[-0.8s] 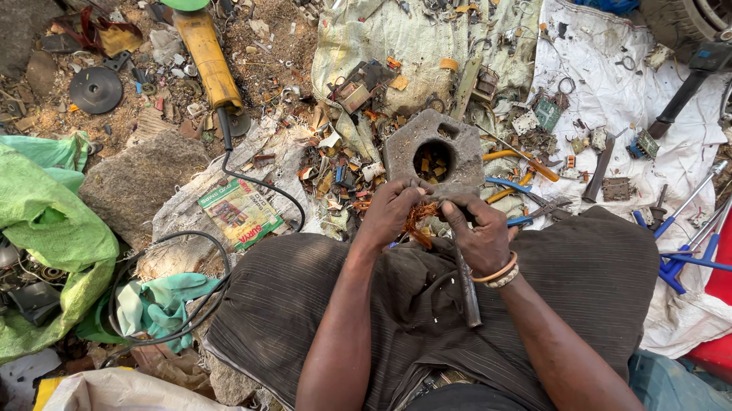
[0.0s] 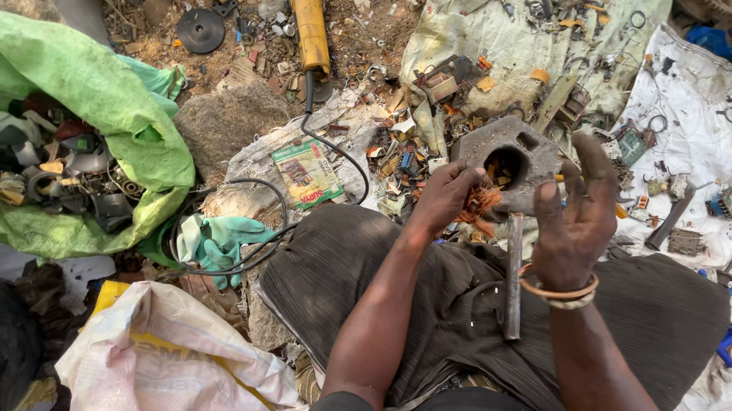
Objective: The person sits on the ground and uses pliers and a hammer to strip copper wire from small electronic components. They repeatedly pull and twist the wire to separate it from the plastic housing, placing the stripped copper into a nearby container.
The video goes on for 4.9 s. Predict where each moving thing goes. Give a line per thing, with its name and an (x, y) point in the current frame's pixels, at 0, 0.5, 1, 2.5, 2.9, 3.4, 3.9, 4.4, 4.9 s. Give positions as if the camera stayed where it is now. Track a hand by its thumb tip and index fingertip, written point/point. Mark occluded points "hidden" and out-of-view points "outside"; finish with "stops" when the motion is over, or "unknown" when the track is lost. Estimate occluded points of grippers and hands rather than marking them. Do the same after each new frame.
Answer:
large copper wire bundle: (482, 205) (492, 229) (510, 222) (519, 220) (516, 218) (520, 212) (513, 210) (515, 214) (517, 223)
small copper wire clump: hidden (483, 189) (467, 199) hidden hidden hidden hidden hidden hidden
left hand: (479, 170)/(477, 187) (476, 160)/(478, 173) (469, 157)/(465, 166) (501, 193)/(506, 187) (509, 198)/(507, 188) (491, 181)/(501, 181) (516, 213)/(511, 183) (518, 197)/(517, 177) (509, 207)/(519, 198)
right hand: (543, 182)/(596, 138) (508, 227)/(504, 211) (535, 224)/(538, 211) (536, 212)/(543, 186) (535, 213)/(545, 187) (540, 213)/(563, 186) (533, 217)/(566, 178) (538, 216)/(564, 186) (540, 216)/(565, 194)

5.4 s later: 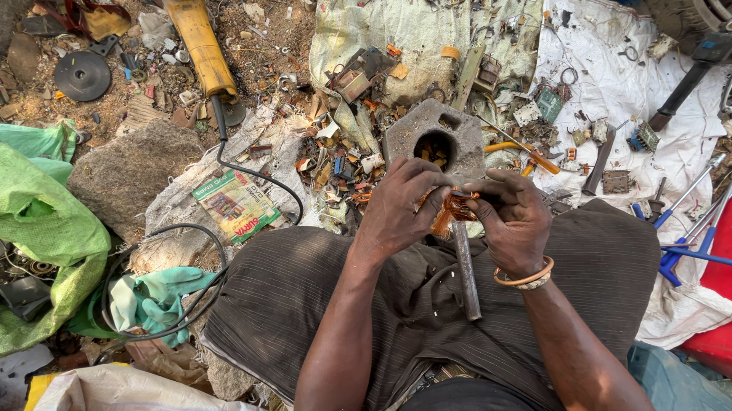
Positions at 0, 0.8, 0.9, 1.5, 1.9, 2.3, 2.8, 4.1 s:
large copper wire bundle: (453, 210) (451, 211) (452, 211) (438, 219) (448, 237) (453, 251) (391, 188) (537, 195)
small dark core piece: hidden hidden hidden (450, 190) (460, 190) (431, 180) (375, 162) hidden
left hand: (449, 194)/(448, 186) (448, 199)/(447, 187) (449, 201)/(446, 188) (443, 177)/(436, 182) (462, 220)/(453, 211) (461, 227)/(458, 223) (384, 156)/(386, 152) (409, 168)/(408, 137)
right hand: (471, 201)/(488, 172) (470, 200)/(486, 170) (468, 200)/(483, 168) (459, 200)/(457, 187) (485, 187)/(468, 170) (477, 175)/(442, 182) (412, 200)/(417, 137) (539, 147)/(508, 145)

